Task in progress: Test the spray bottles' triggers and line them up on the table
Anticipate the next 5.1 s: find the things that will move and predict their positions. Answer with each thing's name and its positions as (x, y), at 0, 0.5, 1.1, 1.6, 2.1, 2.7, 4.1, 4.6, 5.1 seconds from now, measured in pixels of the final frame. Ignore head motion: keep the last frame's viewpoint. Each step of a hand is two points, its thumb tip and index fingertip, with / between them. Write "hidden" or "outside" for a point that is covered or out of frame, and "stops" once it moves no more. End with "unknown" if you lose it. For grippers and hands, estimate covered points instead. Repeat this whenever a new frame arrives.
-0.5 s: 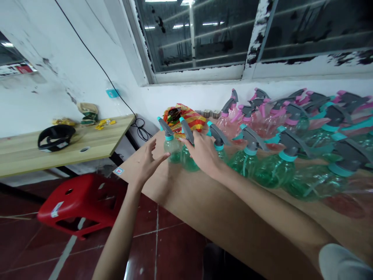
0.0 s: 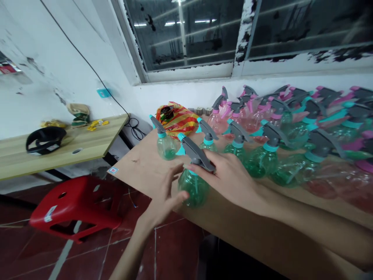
green spray bottle with grey head: (194, 183) (286, 219) (360, 246) outside outside outside outside outside outside
left hand: (188, 191)/(185, 166) (309, 262)/(282, 198) outside/(344, 216) (286, 207)/(273, 185) stops
right hand: (189, 167)/(196, 167) (302, 205)/(306, 175) outside outside outside outside/(369, 193) outside outside outside/(372, 191)

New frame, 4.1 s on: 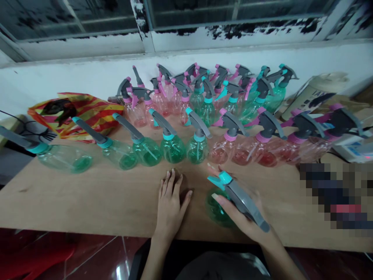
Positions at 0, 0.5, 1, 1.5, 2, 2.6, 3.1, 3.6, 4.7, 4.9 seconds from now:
left hand: (188, 191)/(183, 175) (188, 191)/(183, 175) (188, 191)/(182, 176) (188, 190)/(183, 176) (189, 191)/(183, 176) (189, 190)/(183, 175) (189, 190)/(183, 175) (189, 190)/(183, 175) (212, 220)/(200, 184) (225, 225)/(212, 189)
right hand: (216, 196)/(208, 172) (216, 191)/(206, 179) (212, 194)/(206, 175) (213, 195)/(207, 172) (213, 191)/(207, 178) (213, 192)/(205, 172) (213, 191)/(205, 172) (213, 190)/(208, 182) (208, 202)/(205, 177) (206, 203)/(205, 183)

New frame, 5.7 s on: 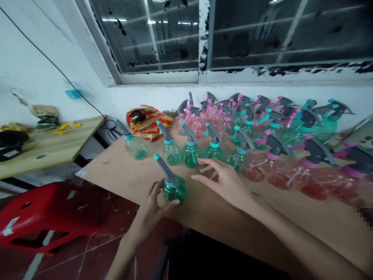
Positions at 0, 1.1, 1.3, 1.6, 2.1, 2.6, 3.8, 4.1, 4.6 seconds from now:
green spray bottle with grey head: (174, 187) (151, 152) (150, 152) (151, 147) stops
green spray bottle with grey head: (171, 151) (170, 157) (170, 163) (178, 180) (223, 196) (260, 216) (271, 213) stops
left hand: (176, 198)/(169, 180) (151, 158)/(142, 149) (150, 160)/(140, 151) (166, 187)/(163, 173) (230, 216)/(216, 184) (274, 242)/(256, 200) (237, 205)/(235, 187) stops
right hand: (196, 178)/(196, 162) (160, 139)/(167, 140) (159, 148)/(167, 149) (170, 165)/(179, 168) (230, 185)/(235, 188) (265, 201)/(266, 186) (270, 198)/(270, 179) (272, 194)/(270, 188) (270, 198)/(269, 177)

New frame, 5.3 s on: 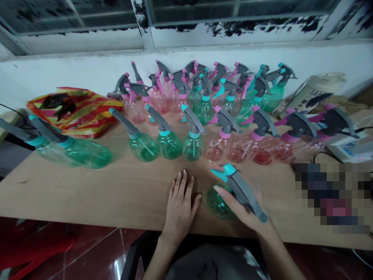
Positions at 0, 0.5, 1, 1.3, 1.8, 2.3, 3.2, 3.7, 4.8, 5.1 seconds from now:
green spray bottle with grey head: (221, 198) (219, 198) (220, 199) (220, 199) (218, 199) (217, 205) (216, 206) stops
right hand: (218, 190)/(212, 169) (215, 190)/(212, 178) (214, 191)/(210, 171) (216, 190)/(214, 166) (215, 191)/(211, 168) (213, 196)/(210, 188) (212, 198)/(206, 171) (213, 196)/(208, 171) stops

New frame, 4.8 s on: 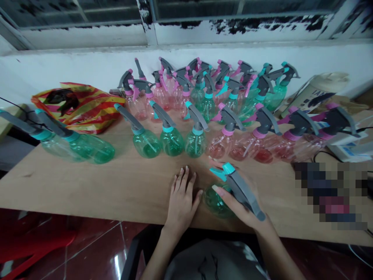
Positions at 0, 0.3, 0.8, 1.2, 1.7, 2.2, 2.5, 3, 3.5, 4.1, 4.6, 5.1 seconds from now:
green spray bottle with grey head: (220, 196) (220, 196) (220, 196) (220, 196) (223, 199) (196, 199) (142, 202) (118, 166) (118, 152) (117, 148) stops
green spray bottle with grey head: (146, 142) (146, 142) (146, 142) (146, 142) (146, 142) (146, 142) (146, 142) (146, 142) (149, 155) (155, 175) (200, 185) (220, 187)
left hand: (199, 190)/(195, 174) (199, 190)/(195, 174) (199, 190)/(196, 174) (198, 195)/(202, 184) (226, 225)/(208, 184) (207, 216)/(200, 194) (155, 216)/(140, 191) (123, 173)/(103, 159) (122, 158)/(106, 147) (144, 198)/(119, 173) (210, 208)/(190, 173) (234, 210)/(218, 175)
right hand: (216, 189)/(214, 164) (216, 188)/(213, 166) (216, 188)/(211, 167) (216, 185)/(213, 177) (215, 196)/(212, 172) (178, 208)/(178, 167) (167, 209)/(161, 156) (120, 131)/(124, 119) unknown

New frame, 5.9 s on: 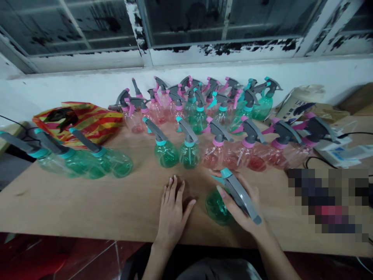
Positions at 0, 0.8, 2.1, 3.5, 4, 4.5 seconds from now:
right hand: (220, 190)/(215, 179) (216, 192)/(215, 179) (213, 188)/(212, 179) (211, 190)/(207, 176) (205, 188)/(209, 187) (208, 190)/(206, 175)

